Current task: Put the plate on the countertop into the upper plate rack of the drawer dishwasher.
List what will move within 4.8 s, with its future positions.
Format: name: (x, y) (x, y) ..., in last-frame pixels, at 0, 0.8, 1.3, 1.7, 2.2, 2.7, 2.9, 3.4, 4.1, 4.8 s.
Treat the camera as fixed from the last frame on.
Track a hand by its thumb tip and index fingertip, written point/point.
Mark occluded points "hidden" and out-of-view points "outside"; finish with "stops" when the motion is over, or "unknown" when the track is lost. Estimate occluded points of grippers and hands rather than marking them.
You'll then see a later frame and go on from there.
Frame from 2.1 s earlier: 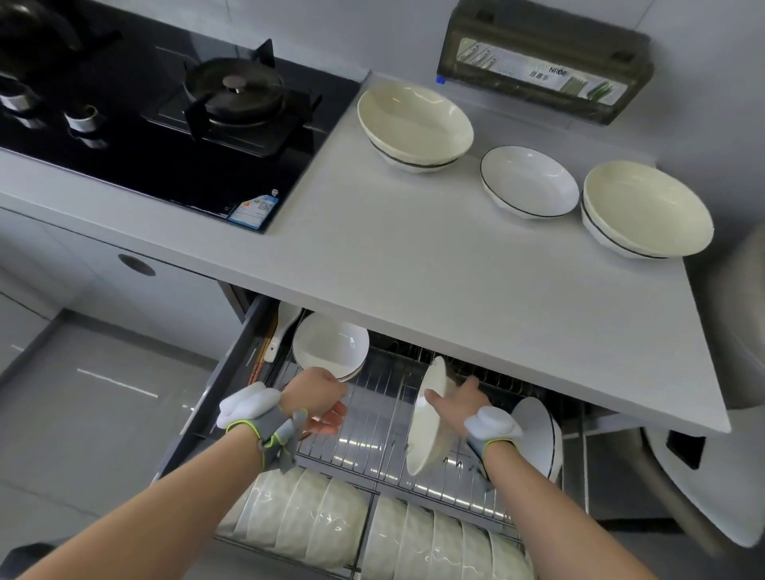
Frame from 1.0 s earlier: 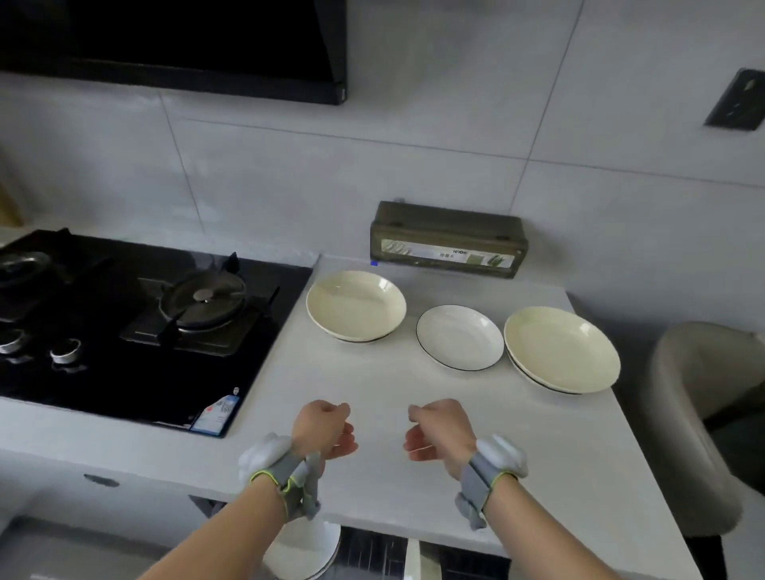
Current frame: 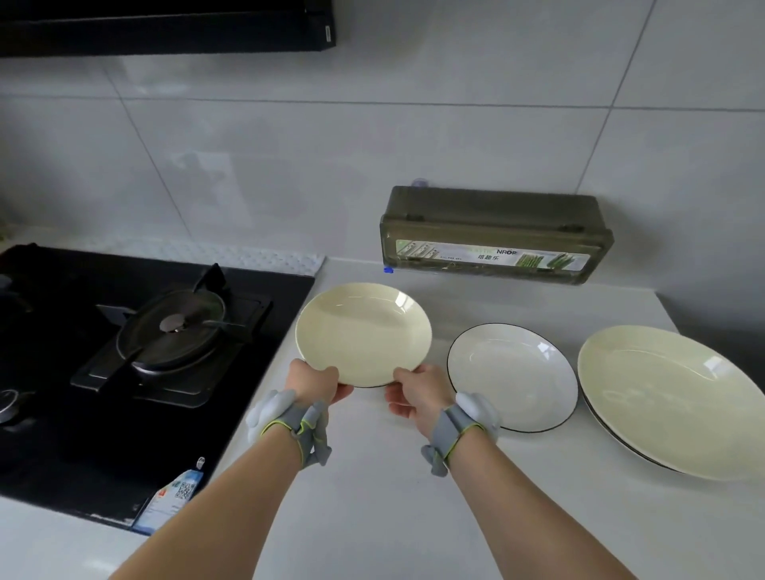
cream plate: (363, 332) (420, 412) outside outside outside outside outside outside outside outside
left hand: (326, 375)/(327, 373) (329, 504)/(328, 505) outside outside outside outside outside outside outside outside
right hand: (397, 376)/(394, 377) (502, 468)/(508, 419) outside outside outside outside outside outside outside outside

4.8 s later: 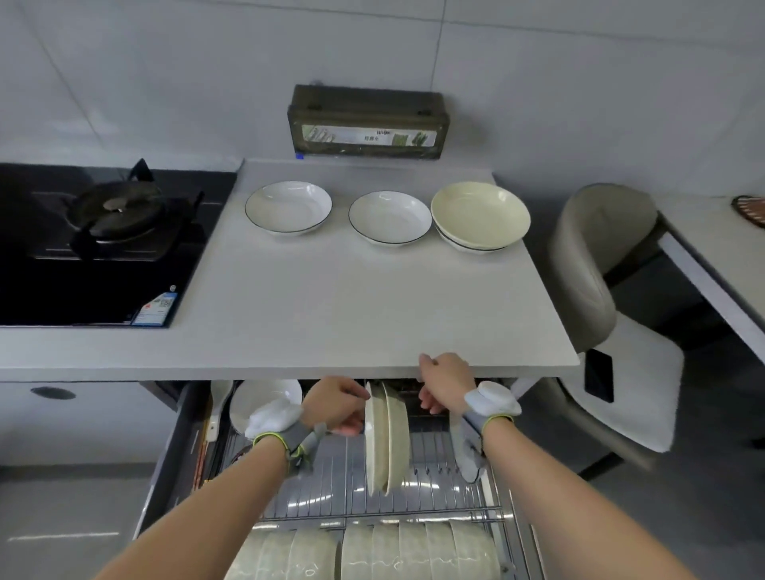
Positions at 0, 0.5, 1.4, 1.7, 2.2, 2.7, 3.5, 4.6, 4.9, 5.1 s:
cream plate: (480, 214) (480, 214) (483, 213) (479, 213) (424, 327) (442, 473) (425, 439) (404, 442) (406, 439) (409, 436)
left hand: (359, 407)/(370, 399) (401, 288)/(403, 293) (421, 243)/(425, 247) (417, 219)/(416, 229) (359, 317)/(361, 308) (363, 467)/(367, 461) (358, 436)/(369, 414) (365, 426)/(377, 406) (357, 433)/(369, 407) (351, 432)/(364, 403)
right hand: (422, 357)/(418, 388) (478, 271)/(468, 284) (485, 252)/(478, 249) (490, 259)/(481, 259) (494, 347)/(495, 370) (507, 456)/(480, 410) (443, 414)/(447, 396) (394, 395)/(409, 405) (400, 392)/(416, 396) (402, 392)/(418, 395)

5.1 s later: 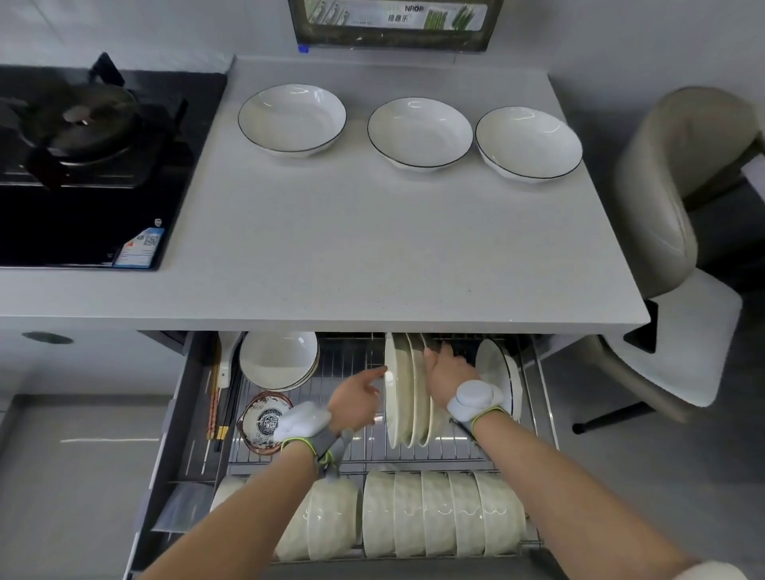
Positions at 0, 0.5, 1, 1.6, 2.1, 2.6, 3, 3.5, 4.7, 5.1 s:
white black-rimmed plate: (420, 133) (420, 133) (420, 133) (420, 133) (420, 138) (423, 178) (478, 272) (538, 432) (449, 389) (446, 389)
left hand: (371, 394)/(385, 361) (368, 377)/(387, 364) (374, 251)/(378, 253) (387, 160)/(379, 165) (392, 178)/(384, 168) (376, 222)/(373, 210) (412, 332)/(412, 332) (432, 382)/(430, 370) (387, 402)/(431, 375) (388, 405)/(432, 376)
right hand: (429, 349)/(445, 351) (452, 324)/(449, 364) (455, 215)/(444, 240) (439, 169)/(433, 170) (440, 176)/(437, 156) (458, 207)/(453, 181) (544, 281)/(525, 246) (585, 399)/(563, 376) (454, 370)/(463, 354) (447, 353)/(452, 366)

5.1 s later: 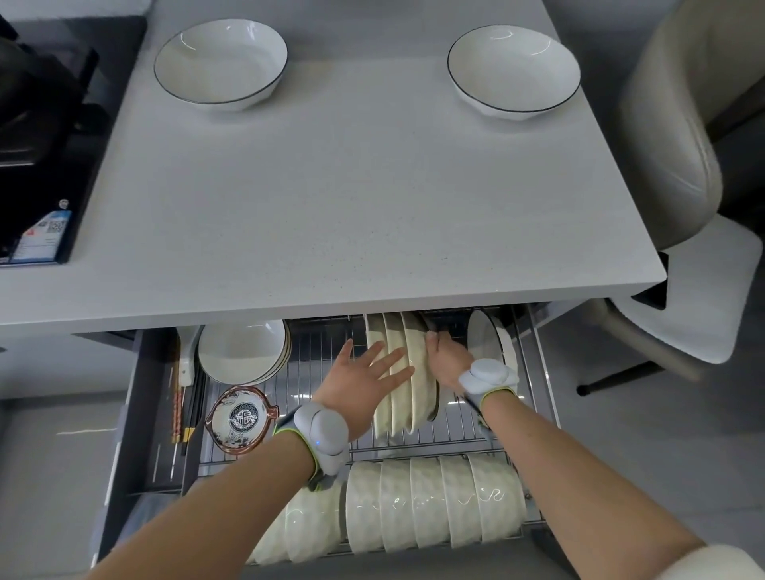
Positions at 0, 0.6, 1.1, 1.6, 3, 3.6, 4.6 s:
white black-rimmed plate: (514, 71) (514, 71) (514, 71) (514, 71) (516, 62) (513, 78) (572, 453)
left hand: (365, 393)/(413, 357) (364, 395)/(413, 358) (369, 391)/(413, 357) (363, 375)/(403, 342) (447, 89)/(437, 94) (455, 115)/(448, 96) (425, 388)/(435, 373)
right hand: (432, 330)/(440, 342) (435, 331)/(436, 343) (438, 327)/(441, 339) (463, 340)/(463, 347) (524, 115)/(518, 118) (535, 140)/(524, 128) (631, 395)/(586, 325)

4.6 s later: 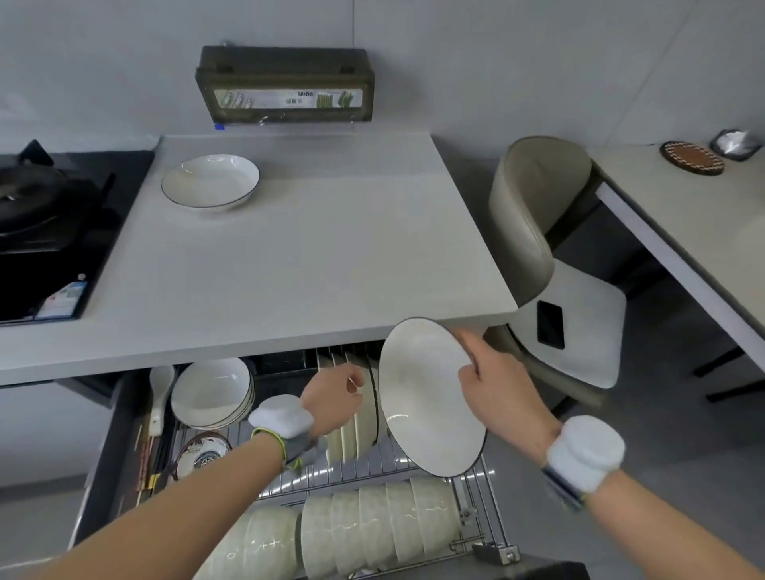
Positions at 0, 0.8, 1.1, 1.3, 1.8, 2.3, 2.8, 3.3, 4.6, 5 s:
white black-rimmed plate: (430, 397) (393, 391) (384, 394) (385, 395) (384, 394) (387, 395) (390, 397) (394, 389) stops
left hand: (355, 391)/(364, 382) (367, 402)/(379, 384) (368, 403)/(377, 386) (367, 403)/(376, 387) (366, 402)/(376, 386) (362, 404)/(374, 386) (359, 403)/(373, 386) (355, 399)/(371, 382) (214, 242)/(214, 243) (200, 204)/(191, 215)
right hand: (466, 364)/(439, 326) (403, 380)/(402, 359) (392, 377)/(394, 357) (390, 385)/(391, 367) (376, 368)/(383, 377) (381, 370)/(387, 375) (390, 370)/(396, 374) (392, 369)/(402, 359) (272, 210)/(268, 217) (242, 202)/(245, 206)

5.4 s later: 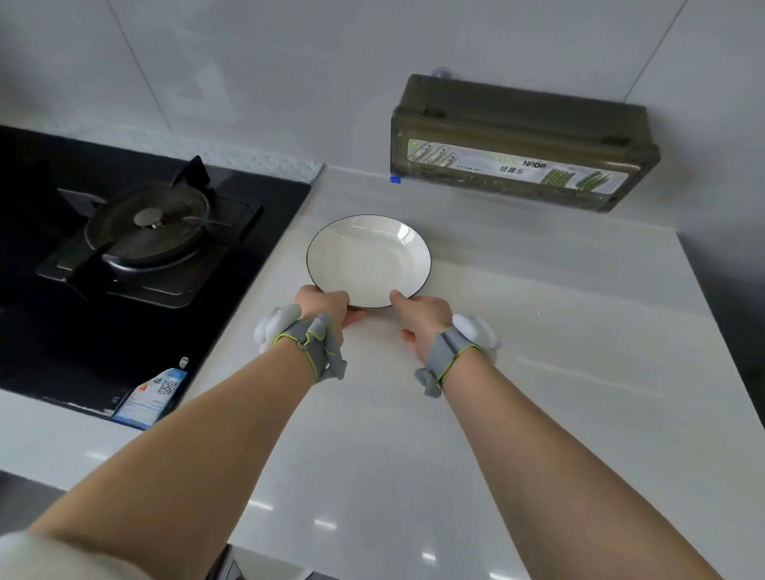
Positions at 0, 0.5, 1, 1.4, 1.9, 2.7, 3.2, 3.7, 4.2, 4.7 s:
white black-rimmed plate: (368, 261) (418, 325) outside outside outside outside outside outside outside outside
left hand: (347, 305)/(351, 296) (365, 389)/(368, 364) outside outside outside outside outside outside outside outside
right hand: (388, 291)/(392, 316) (459, 363)/(457, 332) outside outside outside outside outside outside outside outside

